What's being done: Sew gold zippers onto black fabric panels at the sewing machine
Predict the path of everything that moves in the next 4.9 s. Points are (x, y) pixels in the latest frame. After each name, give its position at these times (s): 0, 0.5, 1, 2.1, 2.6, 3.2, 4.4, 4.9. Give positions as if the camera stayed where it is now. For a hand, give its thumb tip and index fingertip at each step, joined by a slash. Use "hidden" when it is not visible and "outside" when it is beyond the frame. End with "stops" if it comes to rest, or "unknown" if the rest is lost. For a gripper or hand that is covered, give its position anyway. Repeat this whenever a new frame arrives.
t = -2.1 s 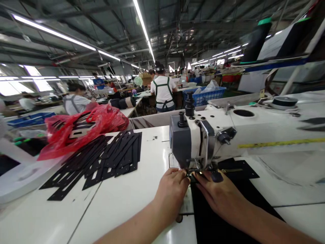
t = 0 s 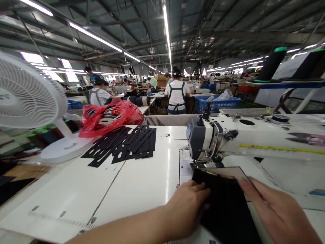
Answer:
black fabric panel with gold zipper: (223, 203) (220, 193) (218, 200) (223, 203) (217, 204) (218, 205) (221, 197) (219, 194)
left hand: (206, 205)/(215, 195) (205, 175)/(206, 176) (193, 197)/(192, 201) (195, 186)/(196, 189) (197, 182)/(201, 177) (200, 181)/(199, 182) (201, 197)/(202, 194) (204, 201)/(204, 199)
right hand: (240, 188)/(228, 183) (228, 209)/(217, 195) (229, 173)/(227, 166) (227, 168)/(222, 168) (209, 183)/(200, 173) (209, 182)/(200, 173) (216, 202)/(203, 191) (213, 210)/(203, 190)

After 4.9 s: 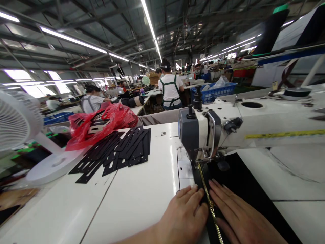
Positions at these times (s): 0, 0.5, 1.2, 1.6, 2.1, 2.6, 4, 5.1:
black fabric panel with gold zipper: (226, 197) (226, 186) (218, 177) (218, 176) (219, 177) (217, 177) (226, 174) (222, 170)
left hand: (209, 210)/(210, 205) (206, 193)/(206, 189) (203, 185)/(204, 183) (211, 197)/(210, 189) (210, 198)/(210, 189) (205, 200)/(210, 189) (206, 186)/(202, 189) (202, 184)/(202, 184)
right hand: (222, 218)/(207, 193) (218, 196)/(205, 179) (207, 173)/(202, 169) (206, 167)/(207, 168) (206, 167)/(206, 171) (208, 167)/(210, 170) (218, 191)/(202, 184) (217, 188)/(204, 181)

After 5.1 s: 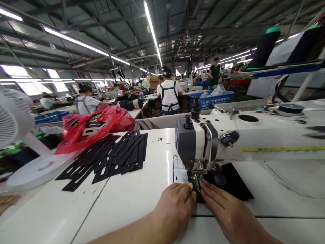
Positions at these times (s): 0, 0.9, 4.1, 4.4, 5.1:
black fabric panel with gold zipper: (218, 182) (215, 176) (233, 195) (228, 198) (232, 204)
left hand: (197, 197)/(197, 196) (193, 184)/(191, 187) outside/(252, 225) (193, 194)/(196, 187) (193, 191)/(195, 186)
right hand: (213, 201)/(200, 192) (206, 182)/(196, 180) unknown

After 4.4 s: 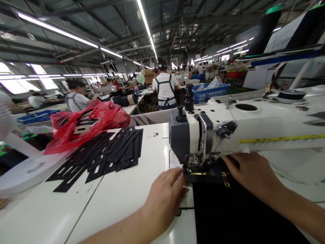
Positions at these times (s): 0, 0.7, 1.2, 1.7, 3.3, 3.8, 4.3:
black fabric panel with gold zipper: (223, 190) (227, 194) (224, 187) (226, 180) outside outside hidden
left hand: (189, 187)/(192, 181) (189, 184)/(191, 179) (189, 179)/(190, 178) (188, 176)/(189, 177) outside/(191, 240) outside unknown
right hand: (220, 162)/(218, 163) (205, 182)/(190, 176) (204, 177)/(190, 174) (203, 176)/(188, 172) outside/(236, 241) unknown

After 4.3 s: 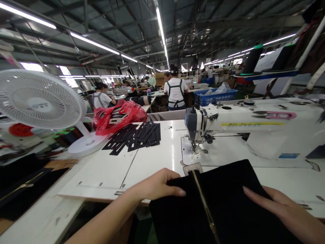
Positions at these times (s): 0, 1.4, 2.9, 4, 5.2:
black fabric panel with gold zipper: (208, 207) (191, 196) (186, 179) (184, 173) (184, 181)

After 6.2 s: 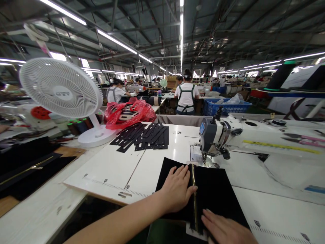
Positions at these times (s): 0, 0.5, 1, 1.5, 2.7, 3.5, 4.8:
black fabric panel with gold zipper: (196, 197) (193, 195) (194, 197) (221, 233) (193, 219) (194, 196) (201, 198)
left hand: (197, 186)/(193, 169) (190, 182)/(186, 164) (192, 234)/(195, 192) (216, 205)/(214, 208) (184, 185)/(190, 192) (187, 166)/(196, 168) (176, 173)/(174, 165)
right hand: (215, 212)/(200, 203) (198, 183)/(196, 167) (205, 212)/(203, 182) (250, 213)/(246, 210) (231, 178)/(227, 181) (217, 191)/(222, 156) (229, 185)/(232, 160)

